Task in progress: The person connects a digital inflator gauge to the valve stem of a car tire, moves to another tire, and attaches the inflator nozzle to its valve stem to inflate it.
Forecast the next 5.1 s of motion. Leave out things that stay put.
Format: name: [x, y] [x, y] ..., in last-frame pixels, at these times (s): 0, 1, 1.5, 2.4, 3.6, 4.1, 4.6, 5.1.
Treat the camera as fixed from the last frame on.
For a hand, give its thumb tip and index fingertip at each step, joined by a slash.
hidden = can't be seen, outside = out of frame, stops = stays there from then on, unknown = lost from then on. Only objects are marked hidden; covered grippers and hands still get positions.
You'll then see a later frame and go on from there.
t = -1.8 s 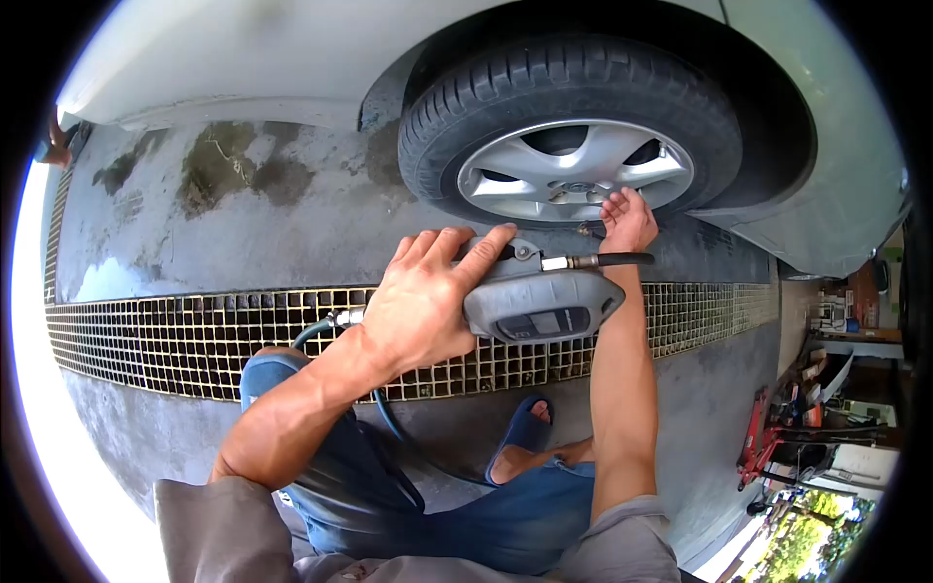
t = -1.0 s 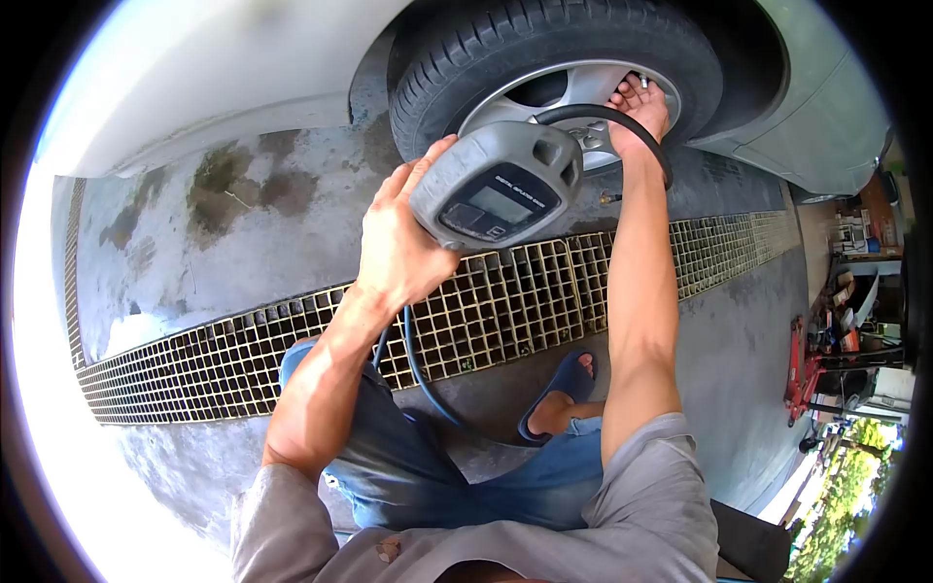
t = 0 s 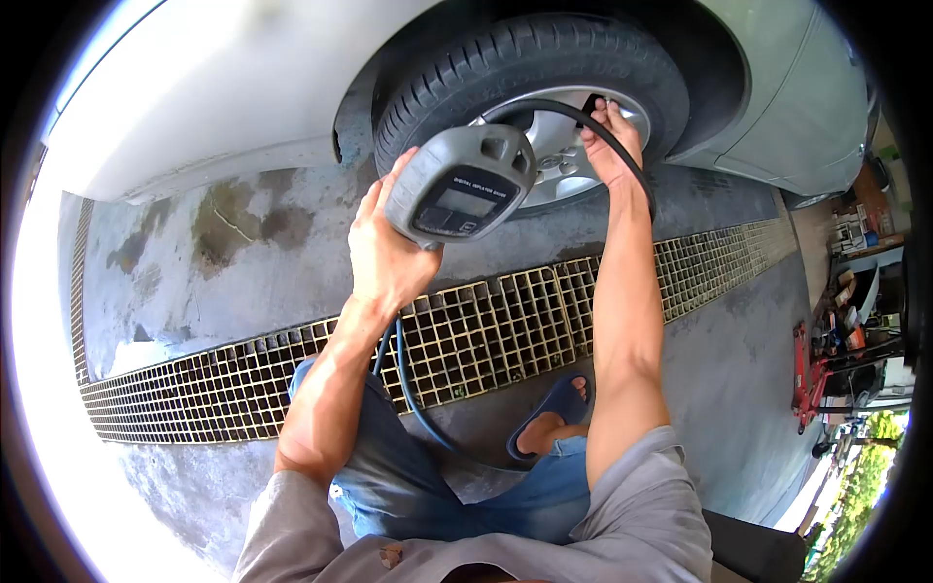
grey digital tire inflator gauge with hose: [461, 188] [438, 198] [421, 185] [419, 184] [352, 285] [344, 299] [363, 320] [368, 313]
left hand: [433, 222]/[415, 157] [415, 234]/[398, 171] [403, 224]/[381, 168] [402, 226]/[394, 190] [412, 316]/[393, 314] [403, 317]/[371, 297] [421, 336]/[380, 304] [425, 333]/[387, 304]

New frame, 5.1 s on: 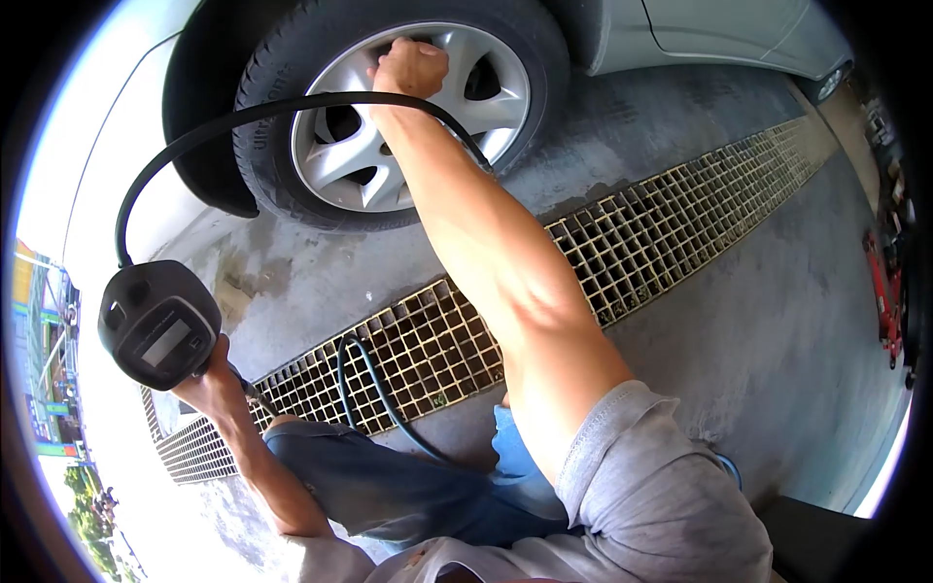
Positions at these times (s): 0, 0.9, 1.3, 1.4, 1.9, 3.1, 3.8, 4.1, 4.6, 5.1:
grey digital tire inflator gauge with hose: [160, 326] [187, 304] [194, 298] [193, 297] [191, 292] [186, 287] [206, 231] [298, 227] [302, 276] [319, 286]
left hand: [217, 338]/[189, 320] [226, 330]/[187, 309] [225, 326]/[190, 308] [228, 326]/[188, 307] [217, 321]/[192, 303] [210, 319]/[187, 300] [232, 276]/[217, 259] [264, 315]/[256, 280] [276, 334]/[274, 322] [329, 325]/[324, 319]
right hand: [406, 45]/[406, 47] [408, 45]/[395, 48] [415, 45]/[392, 54] [411, 44]/[392, 53] [413, 46]/[392, 52] [389, 53]/[388, 56] outside [648, 98]/[646, 103] [598, 48]/[580, 54] [410, 45]/[396, 78]

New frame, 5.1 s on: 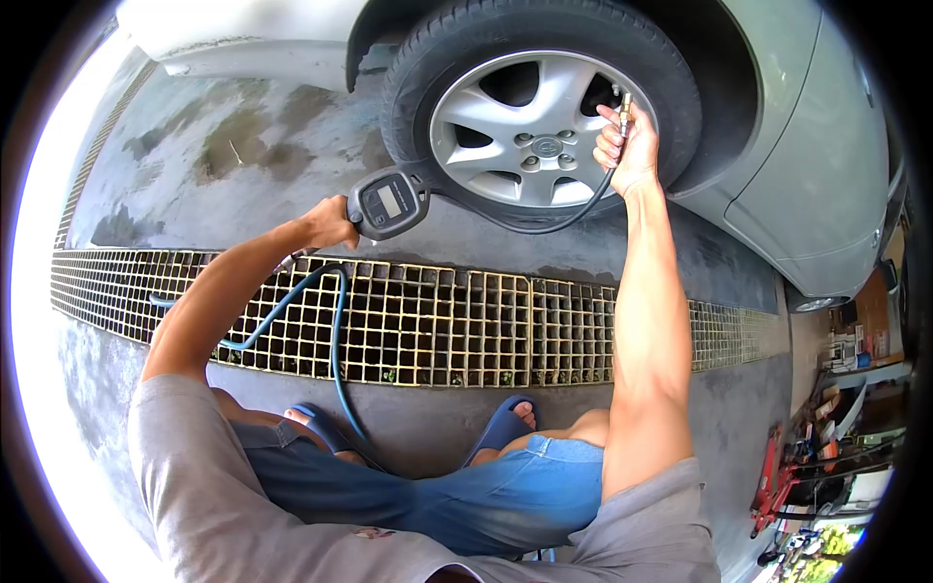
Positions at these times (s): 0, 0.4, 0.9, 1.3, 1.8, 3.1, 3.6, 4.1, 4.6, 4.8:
grey digital tire inflator gauge with hose: [388, 203] [399, 202] [407, 202] [398, 198] stops
left hand: [350, 244]/[342, 235] [368, 238]/[358, 224] [381, 238]/[378, 219] [373, 234]/[373, 216] [372, 225]/[370, 206] [380, 224]/[376, 206] [382, 222]/[372, 201] stops
right hand: [634, 101]/[599, 108] [635, 122]/[613, 131] [617, 102]/[591, 118] [623, 103]/[597, 116] [620, 100]/[597, 118] [619, 100]/[599, 107] [618, 102]/[600, 108] [618, 102]/[600, 107] [612, 102]/[603, 100] [612, 102]/[603, 99]

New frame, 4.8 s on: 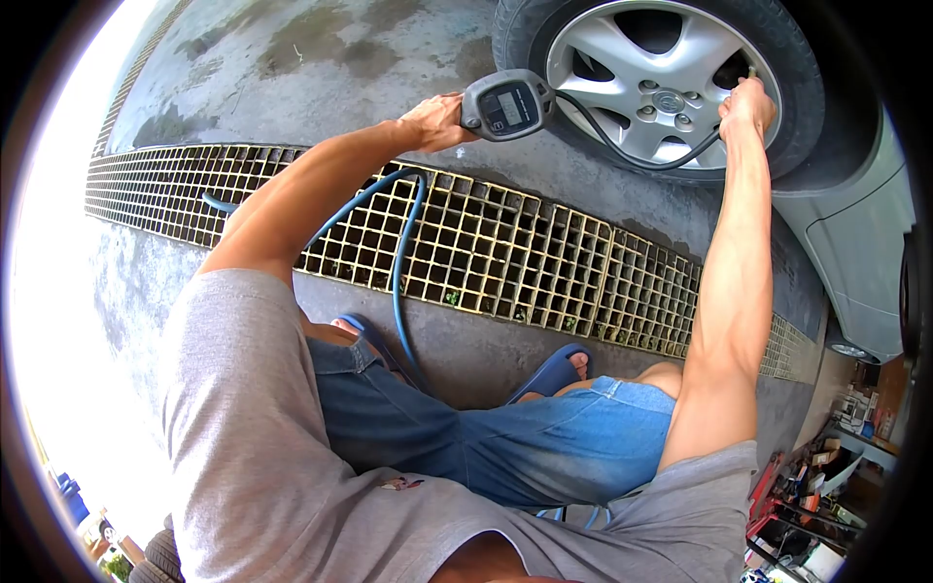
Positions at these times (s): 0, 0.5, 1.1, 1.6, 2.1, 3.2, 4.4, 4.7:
grey digital tire inflator gauge with hose: [507, 106] [508, 110] [511, 137] [509, 131] [500, 135] [506, 149] stops
left hand: [484, 136]/[476, 108] [474, 127]/[468, 106] [459, 134]/[469, 113] [456, 135]/[453, 127] [448, 143]/[449, 121] [458, 146]/[457, 122] stops

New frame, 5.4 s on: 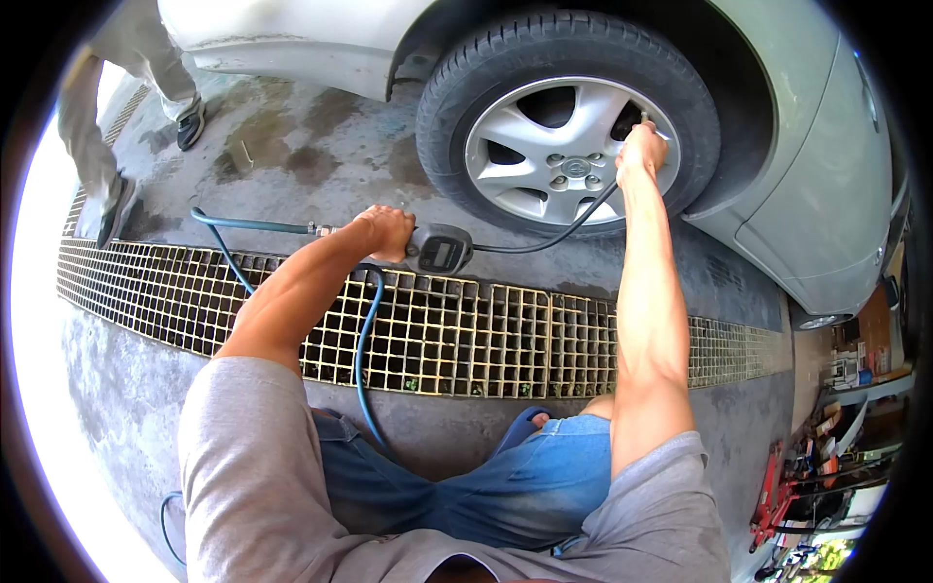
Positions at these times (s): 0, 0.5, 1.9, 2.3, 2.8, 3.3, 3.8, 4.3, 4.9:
left hand: [398, 250]/[401, 226] [396, 250]/[400, 226] [396, 249]/[400, 228] [398, 250]/[400, 229] [395, 251]/[397, 231] [399, 268]/[401, 242] stops

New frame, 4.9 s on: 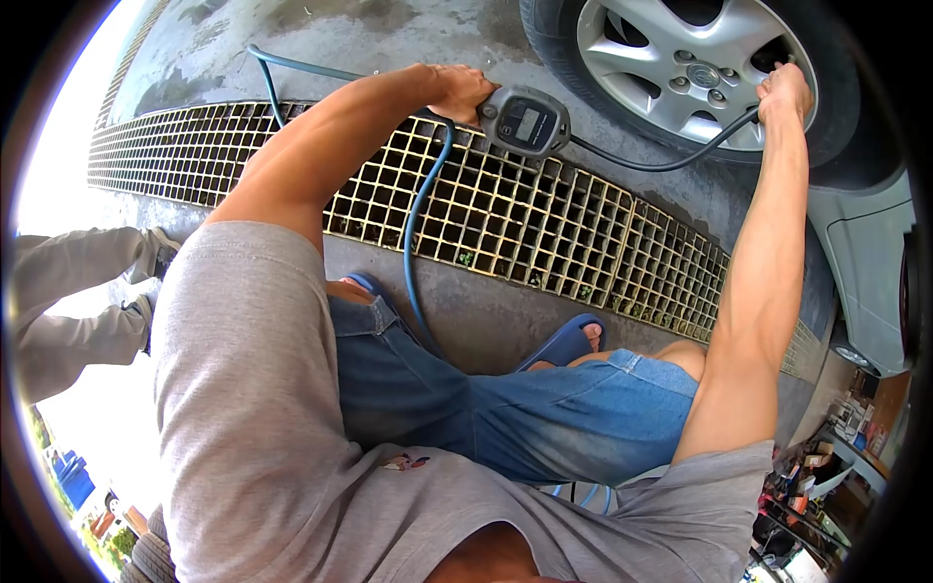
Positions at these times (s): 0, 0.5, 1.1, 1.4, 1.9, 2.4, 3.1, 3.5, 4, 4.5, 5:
grey digital tire inflator gauge with hose: [526, 122] [526, 122] [527, 122] [527, 123] [526, 123] [527, 124] [527, 123] [528, 126] [518, 87] [498, 21] [491, 65]
left hand: [479, 124]/[487, 97] [479, 125]/[490, 98] [481, 124]/[492, 97] [482, 126]/[493, 99] [481, 127]/[491, 99] [481, 125]/[494, 97] [479, 125]/[491, 96] [476, 124]/[492, 100] [466, 88]/[477, 64] [456, 38]/[440, 21] [437, 63]/[439, 43]
right hand: [780, 68]/[774, 66] [783, 68]/[775, 66] [784, 67]/[773, 66] [783, 67]/[773, 66] [783, 67]/[773, 65] [785, 67]/[772, 66] [787, 67]/[773, 65] [789, 70]/[773, 68] [789, 107]/[776, 122] [741, 163]/[741, 157] [796, 110]/[800, 120]

